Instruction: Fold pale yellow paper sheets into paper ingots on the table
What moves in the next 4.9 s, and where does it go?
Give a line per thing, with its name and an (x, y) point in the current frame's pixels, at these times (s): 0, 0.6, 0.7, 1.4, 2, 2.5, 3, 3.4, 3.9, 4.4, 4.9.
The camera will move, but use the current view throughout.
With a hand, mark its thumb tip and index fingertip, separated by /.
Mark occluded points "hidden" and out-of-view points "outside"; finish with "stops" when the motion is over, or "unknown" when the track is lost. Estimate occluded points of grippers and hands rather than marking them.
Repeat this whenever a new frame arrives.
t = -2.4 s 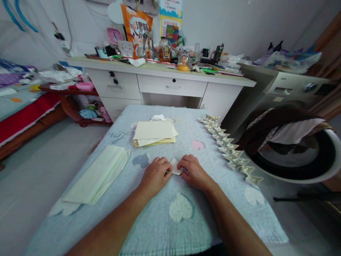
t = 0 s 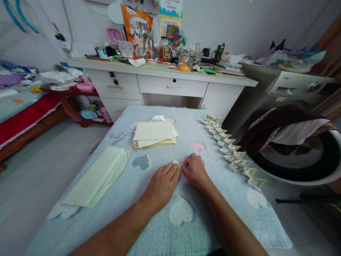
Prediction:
left hand: (175, 177)/(182, 171) (174, 179)/(181, 170) (174, 179)/(181, 170) (174, 179)/(182, 171) (174, 179)/(181, 170) (175, 178)/(182, 169) (172, 169)/(173, 170) (171, 169)/(170, 170) (165, 167)/(162, 169) (169, 169)/(166, 167) (170, 169)/(178, 164)
right hand: (183, 166)/(184, 168) (183, 166)/(185, 168) (183, 166)/(185, 168) (190, 166)/(189, 167) (184, 166)/(185, 162) (183, 166)/(185, 162) (182, 166)/(183, 161) (177, 168)/(177, 169) (175, 169)/(176, 168) (175, 169)/(177, 166) (176, 168)/(182, 158)

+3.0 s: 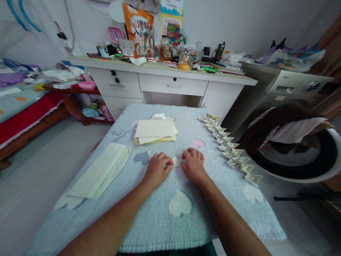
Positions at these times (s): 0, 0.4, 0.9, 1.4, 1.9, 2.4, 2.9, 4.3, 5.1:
left hand: (172, 165)/(173, 166) (171, 165)/(170, 166) (165, 163)/(162, 165) (169, 165)/(166, 163) (170, 165)/(178, 161) (168, 165)/(177, 161) (168, 165)/(178, 161) (175, 166)/(176, 160) (177, 169)/(174, 157)
right hand: (182, 162)/(182, 157) (177, 164)/(176, 165) (175, 165)/(176, 164) (175, 165)/(177, 162) (175, 164)/(182, 155) (181, 163)/(184, 154) (187, 162)/(188, 152) (175, 162)/(179, 164) (176, 164)/(179, 162)

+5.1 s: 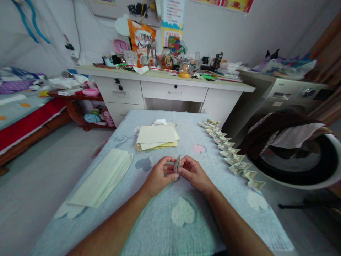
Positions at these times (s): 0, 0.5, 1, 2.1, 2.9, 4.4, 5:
small folded pale yellow paper: (177, 165) (175, 168) (175, 168) (178, 173) stops
left hand: (179, 175)/(176, 163) (176, 169)/(174, 161) (176, 168)/(173, 161) (179, 171)/(178, 170) (180, 177)/(176, 174) (175, 172)/(179, 170) (173, 176)/(178, 172)
right hand: (178, 170)/(181, 168) (180, 168)/(176, 164) (180, 170)/(175, 165) (179, 166)/(181, 170) (178, 167)/(180, 171) (184, 171)/(184, 171) (187, 177)/(182, 169)

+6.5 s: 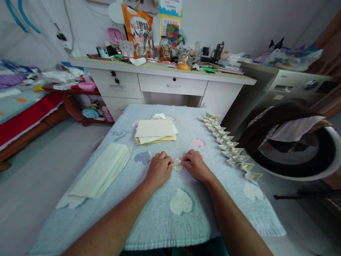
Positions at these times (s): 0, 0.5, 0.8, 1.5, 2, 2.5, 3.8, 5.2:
left hand: (172, 163)/(173, 165) (173, 162)/(172, 165) (173, 162)/(172, 164) (173, 162)/(171, 163) (173, 162)/(171, 164) (173, 162)/(170, 164) (173, 163)/(171, 163) (175, 162)/(178, 160)

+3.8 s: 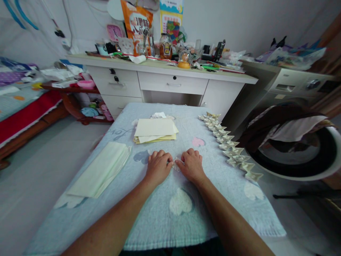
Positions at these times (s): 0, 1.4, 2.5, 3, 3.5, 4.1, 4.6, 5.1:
small folded pale yellow paper: (176, 165) (177, 165) (177, 163) (176, 163) (177, 164) (180, 159) (178, 161) (176, 167)
left hand: (173, 163)/(171, 162) (175, 162)/(178, 160) (176, 162)/(178, 156) (174, 159)/(173, 158) (176, 162)/(174, 160) (176, 158)/(174, 159) (174, 162)/(174, 161) (169, 168)/(174, 168)
right hand: (177, 161)/(182, 161) (177, 161)/(184, 159) (180, 162)/(181, 161) (181, 160)/(179, 162) (182, 159)/(182, 165) (176, 162)/(180, 163) (182, 164)/(179, 160) (182, 169)/(176, 167)

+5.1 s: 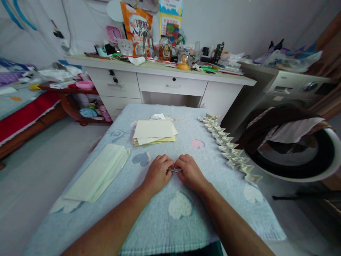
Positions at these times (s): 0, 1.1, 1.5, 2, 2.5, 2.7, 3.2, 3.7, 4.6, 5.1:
right hand: (181, 171)/(175, 170) (179, 167)/(178, 171) (179, 172)/(177, 171) (177, 171)/(175, 170) (178, 167)/(178, 168) (177, 168)/(177, 168) (177, 166)/(178, 167) (179, 165)/(181, 167) (178, 165)/(182, 165) (175, 165)/(181, 164)

